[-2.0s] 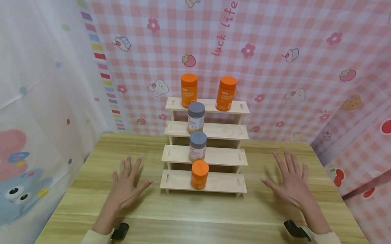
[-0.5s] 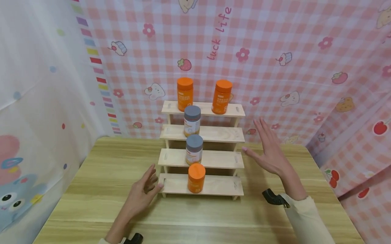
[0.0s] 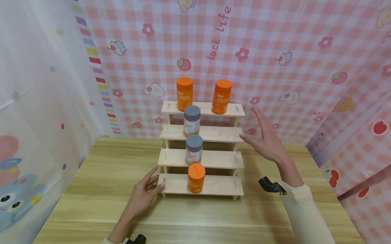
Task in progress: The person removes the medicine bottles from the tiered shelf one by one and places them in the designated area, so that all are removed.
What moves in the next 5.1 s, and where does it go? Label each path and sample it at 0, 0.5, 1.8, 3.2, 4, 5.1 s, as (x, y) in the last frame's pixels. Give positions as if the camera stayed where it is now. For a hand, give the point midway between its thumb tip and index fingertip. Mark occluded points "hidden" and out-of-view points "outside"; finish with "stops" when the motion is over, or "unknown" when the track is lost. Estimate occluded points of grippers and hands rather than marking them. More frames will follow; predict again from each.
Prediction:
orange medicine bottle: (222, 97) (222, 97) (221, 97) (240, 98) (261, 114) (260, 136)
right hand: (243, 120) (236, 111) (219, 91) (236, 94) (257, 108) (257, 131)

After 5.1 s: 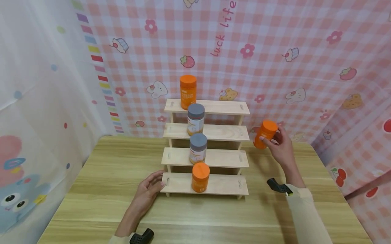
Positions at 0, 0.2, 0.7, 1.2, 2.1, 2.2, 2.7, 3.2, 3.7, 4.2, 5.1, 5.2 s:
orange medicine bottle: (265, 135) (265, 137) (265, 144) (264, 149) stops
right hand: (261, 129) (262, 131) (263, 139) (261, 142) (265, 138) (265, 137) (265, 131) (259, 125) (250, 120) (238, 113) (216, 101) (215, 100)

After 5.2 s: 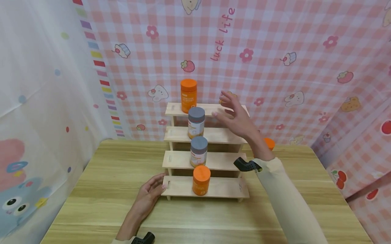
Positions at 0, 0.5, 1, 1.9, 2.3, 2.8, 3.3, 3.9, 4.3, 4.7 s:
orange medicine bottle: (189, 96) (189, 96) (189, 96) (189, 96) (191, 95) (197, 94) (206, 96) (217, 100) (223, 102) (228, 106)
right hand: (215, 103) (206, 96) (195, 92) (187, 91) (188, 90) (195, 90) (204, 90) (214, 94) (219, 97) (225, 102)

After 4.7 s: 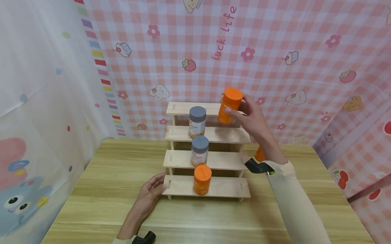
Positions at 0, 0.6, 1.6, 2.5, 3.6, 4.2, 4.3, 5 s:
orange medicine bottle: (230, 106) (243, 113) (264, 120) (281, 128) (290, 142) (284, 149) (284, 150) (281, 152)
right hand: (227, 102) (239, 109) (260, 115) (277, 122) (286, 135) (281, 142) (281, 143) (278, 146)

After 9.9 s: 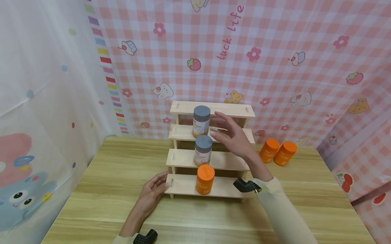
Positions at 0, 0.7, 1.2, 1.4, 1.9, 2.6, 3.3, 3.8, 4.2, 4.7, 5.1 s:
gray-lidded medicine bottle: (201, 121) (201, 121) (201, 121) (202, 122) (209, 121) (224, 125) (241, 129) (254, 134) (265, 139) (274, 146) (275, 153)
right hand: (212, 122) (200, 117) (198, 117) (199, 117) (206, 116) (221, 120) (238, 124) (248, 129) (259, 134) (268, 140) (269, 147)

